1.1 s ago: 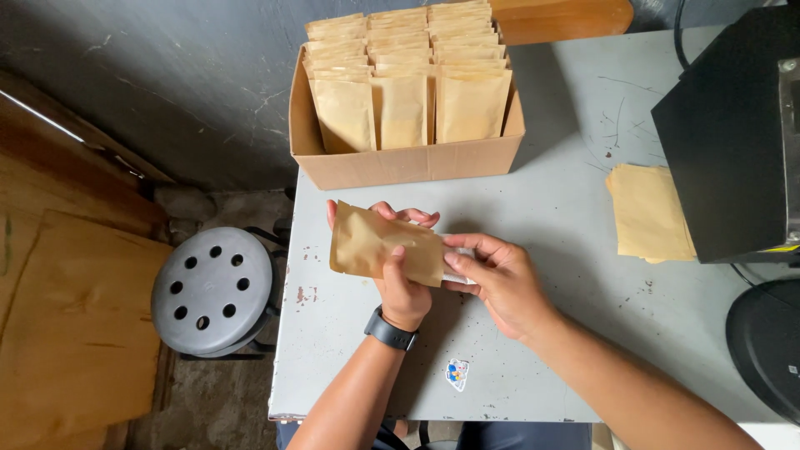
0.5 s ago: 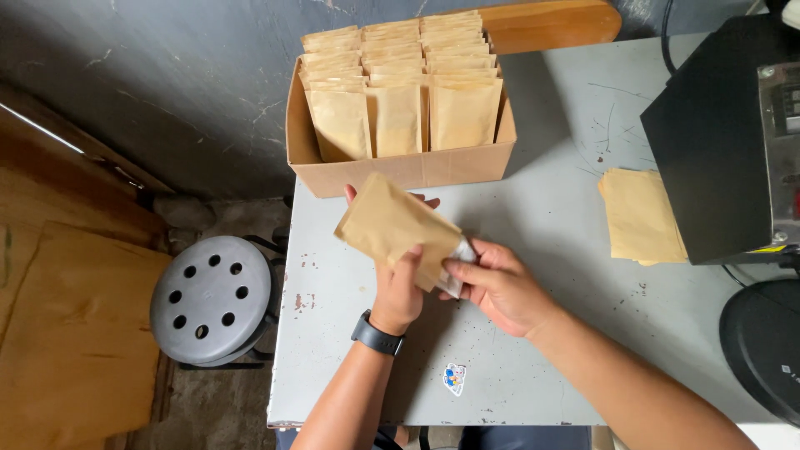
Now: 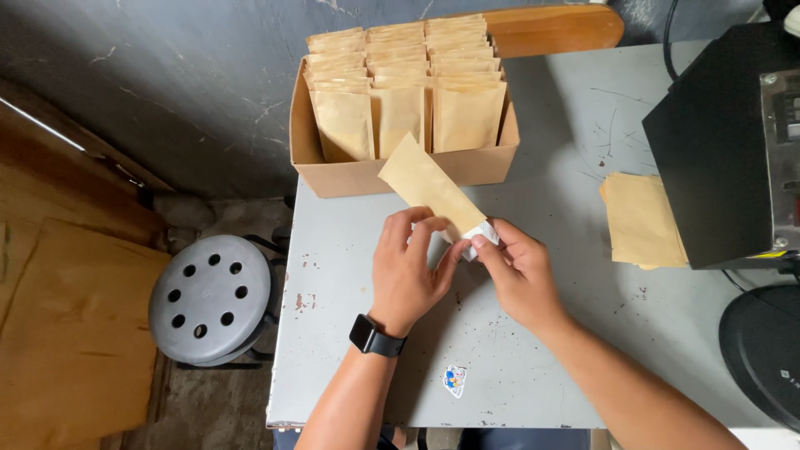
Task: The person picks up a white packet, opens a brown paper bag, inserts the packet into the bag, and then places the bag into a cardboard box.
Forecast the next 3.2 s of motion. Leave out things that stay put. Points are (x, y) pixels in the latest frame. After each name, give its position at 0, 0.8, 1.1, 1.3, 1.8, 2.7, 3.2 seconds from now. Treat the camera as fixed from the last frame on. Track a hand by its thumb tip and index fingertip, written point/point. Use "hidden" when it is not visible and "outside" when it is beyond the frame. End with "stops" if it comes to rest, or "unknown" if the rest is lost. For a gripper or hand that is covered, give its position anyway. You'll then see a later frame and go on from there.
brown paper bag: (431, 190) (432, 194) (433, 198) (437, 204) (432, 214) (445, 214) (456, 220)
white packet: (475, 238) (472, 244) (470, 243) (468, 240) (462, 244) (453, 245) (465, 256)
left hand: (466, 238)/(444, 225) (450, 241)/(447, 241) (451, 247)/(448, 251) (454, 249)/(452, 255) (454, 252)/(454, 261) (445, 250)/(448, 262) (460, 260)/(458, 271)
right hand: (479, 238)/(470, 245) (475, 244)/(476, 252) (464, 251)/(470, 250) stops

